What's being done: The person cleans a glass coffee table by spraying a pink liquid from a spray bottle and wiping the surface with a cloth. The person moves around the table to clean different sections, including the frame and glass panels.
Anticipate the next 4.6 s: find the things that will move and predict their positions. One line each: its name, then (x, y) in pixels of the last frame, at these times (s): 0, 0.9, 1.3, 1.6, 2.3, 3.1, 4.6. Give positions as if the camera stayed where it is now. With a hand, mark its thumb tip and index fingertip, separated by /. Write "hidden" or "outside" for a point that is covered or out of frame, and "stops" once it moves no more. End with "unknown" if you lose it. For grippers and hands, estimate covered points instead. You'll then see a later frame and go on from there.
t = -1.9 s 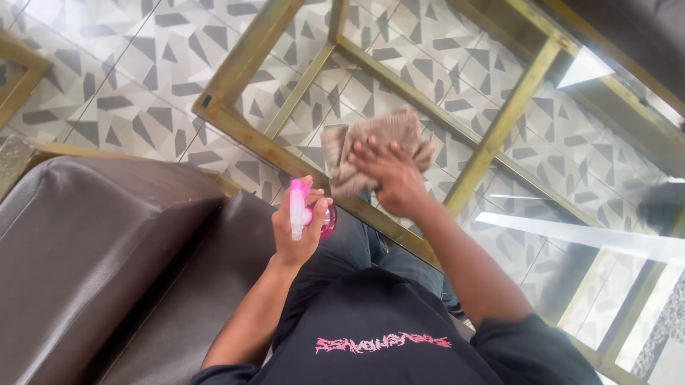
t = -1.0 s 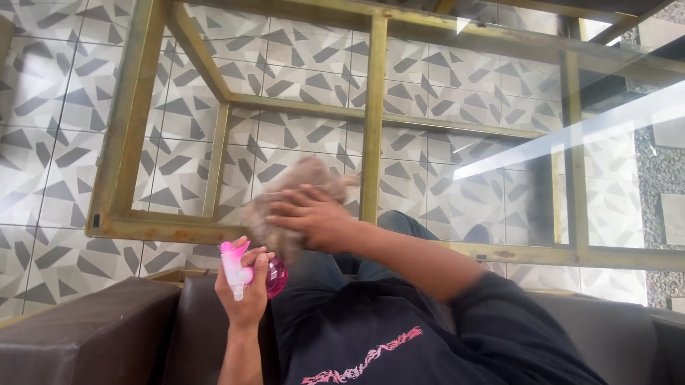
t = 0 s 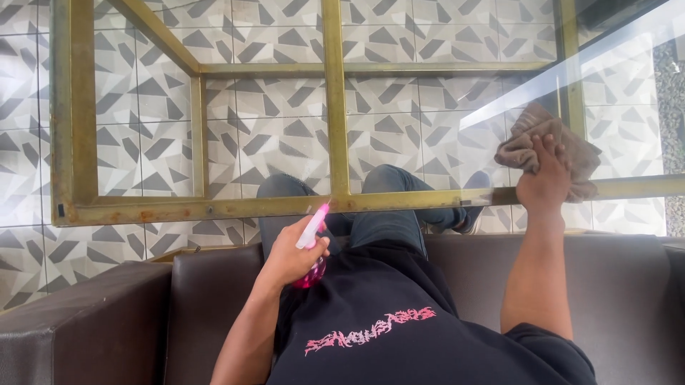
pink spray bottle: (310, 248) (231, 247) (223, 240) (197, 233) (185, 258) (204, 238) (219, 239)
brown cleaning cloth: (549, 150) (242, 139) (330, 175) (389, 158) (243, 149) (320, 184) (294, 161)
left hand: (327, 242)/(327, 232) (242, 229)/(221, 210) (231, 219)/(208, 204) (201, 213)/(175, 202) (190, 236)/(166, 227) (205, 218)/(188, 207) (229, 214)/(208, 207)
right hand: (536, 170)/(534, 137) (250, 166)/(211, 157) (344, 203)/(313, 195) (398, 184)/(367, 166) (254, 178)/(214, 167) (323, 215)/(293, 201) (300, 186)/(270, 172)

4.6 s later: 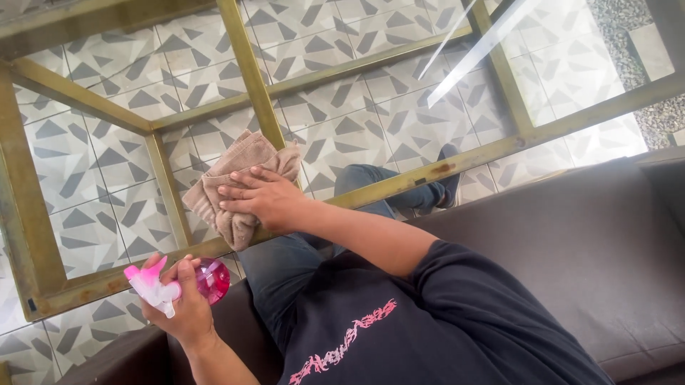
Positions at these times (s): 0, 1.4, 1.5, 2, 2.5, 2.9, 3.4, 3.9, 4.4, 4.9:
pink spray bottle: (180, 286) (245, 239) (247, 239) (244, 237) (247, 235) (246, 238) (243, 237) (252, 237) (334, 238) (312, 242)
brown cleaning cloth: (242, 187) (319, 173) (344, 164) (469, 96) (322, 170) (430, 112) (472, 96) (346, 175) (493, 105) (470, 76)
left hand: (183, 258)/(161, 257) (258, 218)/(252, 220) (258, 218)/(256, 221) (260, 220)/(245, 213) (262, 213)/(236, 204) (263, 219)/(234, 206) (260, 220)/(231, 205) (265, 217)/(239, 204) (354, 230)/(352, 216) (332, 232)/(327, 210)
right hand: (254, 210)/(221, 205) (328, 201)/(302, 186) (353, 194)/(326, 171) (449, 108)/(442, 81) (326, 199)/(300, 183) (442, 132)/(403, 110) (458, 111)/(443, 83) (348, 204)/(327, 180) (489, 127)/(478, 96) (455, 88)/(451, 56)

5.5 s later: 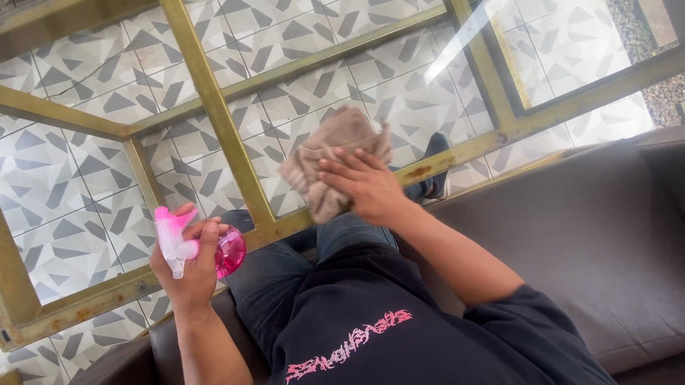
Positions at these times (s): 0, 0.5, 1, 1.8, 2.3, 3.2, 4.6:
pink spray bottle: (199, 246) (172, 266) (177, 260) (182, 262) (174, 266) (171, 263) (181, 257)
brown cleaning cloth: (336, 160) (466, 75) (284, 176) (536, 74) (345, 134) (473, 99) (361, 118)
left hand: (213, 222)/(192, 204) (181, 240)/(187, 243) (186, 237)/(192, 239) (190, 242)/(165, 232) (185, 243)/(154, 235) (179, 243)/(156, 235) (189, 234)/(160, 226)
right hand: (353, 194)/(320, 173) (453, 104)/(440, 64) (288, 207)/(263, 193) (523, 99)/(531, 57) (341, 168)/(320, 131) (473, 123)/(461, 94) (367, 147)/(341, 131)

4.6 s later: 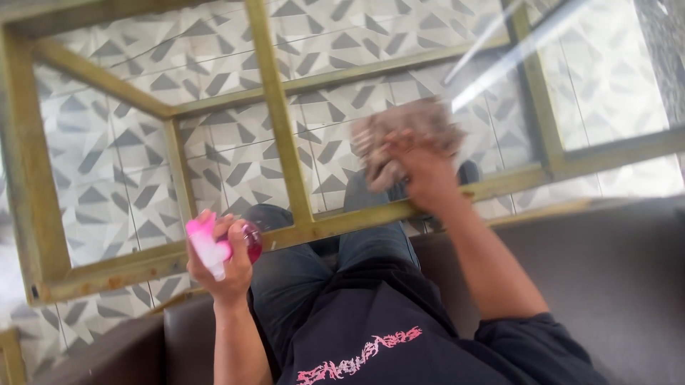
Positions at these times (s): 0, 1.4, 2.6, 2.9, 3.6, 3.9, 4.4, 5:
pink spray bottle: (225, 245) (225, 247) (225, 249) (221, 250) (225, 240) (317, 242) (339, 257) (302, 265)
brown cleaning cloth: (408, 139) (394, 178) (382, 154) (538, 105) (395, 184) (474, 172) (486, 104) (419, 155)
left hand: (236, 224)/(211, 212) (237, 228)/(209, 216) (232, 228)/(210, 221) (229, 226)/(204, 221) (239, 217)/(235, 219) (337, 237)/(333, 225) (358, 249)/(350, 221) (318, 255)/(308, 228)
right hand: (408, 167)/(387, 148) (410, 209)/(377, 192) (383, 179)/(365, 156) (532, 122)/(518, 91) (389, 218)/(372, 193) (481, 201)/(461, 172) (449, 115)/(462, 82) (391, 186)/(390, 155)

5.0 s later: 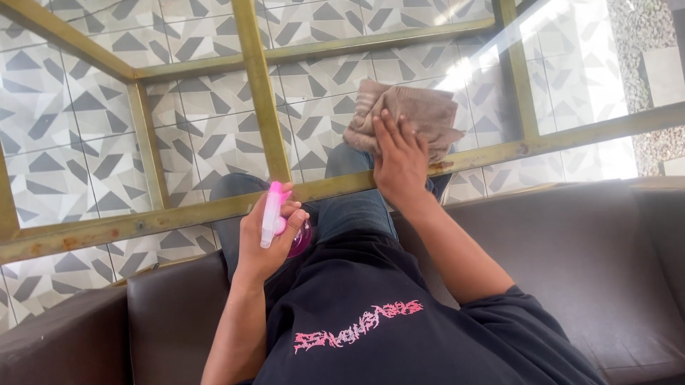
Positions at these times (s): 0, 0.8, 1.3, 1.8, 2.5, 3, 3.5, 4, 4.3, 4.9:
pink spray bottle: (284, 222) (224, 249) (240, 275) (242, 267) (229, 262) (164, 226) (84, 252) outside outside outside
brown cleaning cloth: (405, 120) (341, 128) (398, 111) (364, 131) (338, 85) (276, 55) (139, 60) (117, 32) (109, 23) (132, 113)
left hand: (301, 213)/(291, 185) (238, 233)/(220, 209) (255, 256)/(231, 239) (254, 250)/(231, 230) (243, 245)/(223, 223) (176, 205)/(152, 186) (92, 229)/(59, 214) (0, 218)/outside outside outside
right hand: (375, 152)/(376, 118) (350, 159)/(321, 136) (391, 142)/(378, 109) (352, 166)/(336, 133) (324, 114)/(306, 84) (261, 86)/(237, 60) (133, 96)/(102, 77) (120, 66)/(86, 47) (117, 64)/(94, 40) (170, 148)/(104, 149)

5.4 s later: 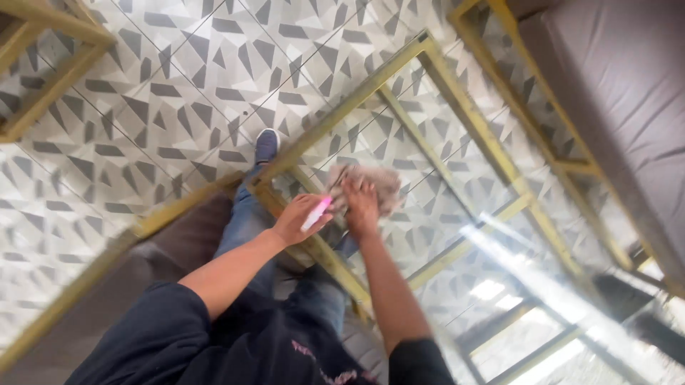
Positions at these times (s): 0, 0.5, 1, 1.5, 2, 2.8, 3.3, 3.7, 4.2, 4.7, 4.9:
pink spray bottle: (316, 215) (295, 168) (299, 147) (309, 144) (310, 143) (254, 40) outside outside outside outside outside
brown cleaning cloth: (364, 189) (370, 127) (344, 206) (329, 212) (340, 252) (281, 124) outside outside outside outside outside
left hand: (329, 216)/(331, 203) (305, 173)/(308, 156) (305, 156)/(313, 139) (317, 156)/(332, 137) (322, 157)/(336, 136) (268, 47)/(288, 30) outside outside outside outside outside
right hand: (354, 207)/(342, 180) (357, 150)/(352, 115) (325, 218)/(330, 191) (307, 218)/(321, 195) (340, 257)/(344, 243) (275, 118)/(302, 120) outside outside outside outside outside

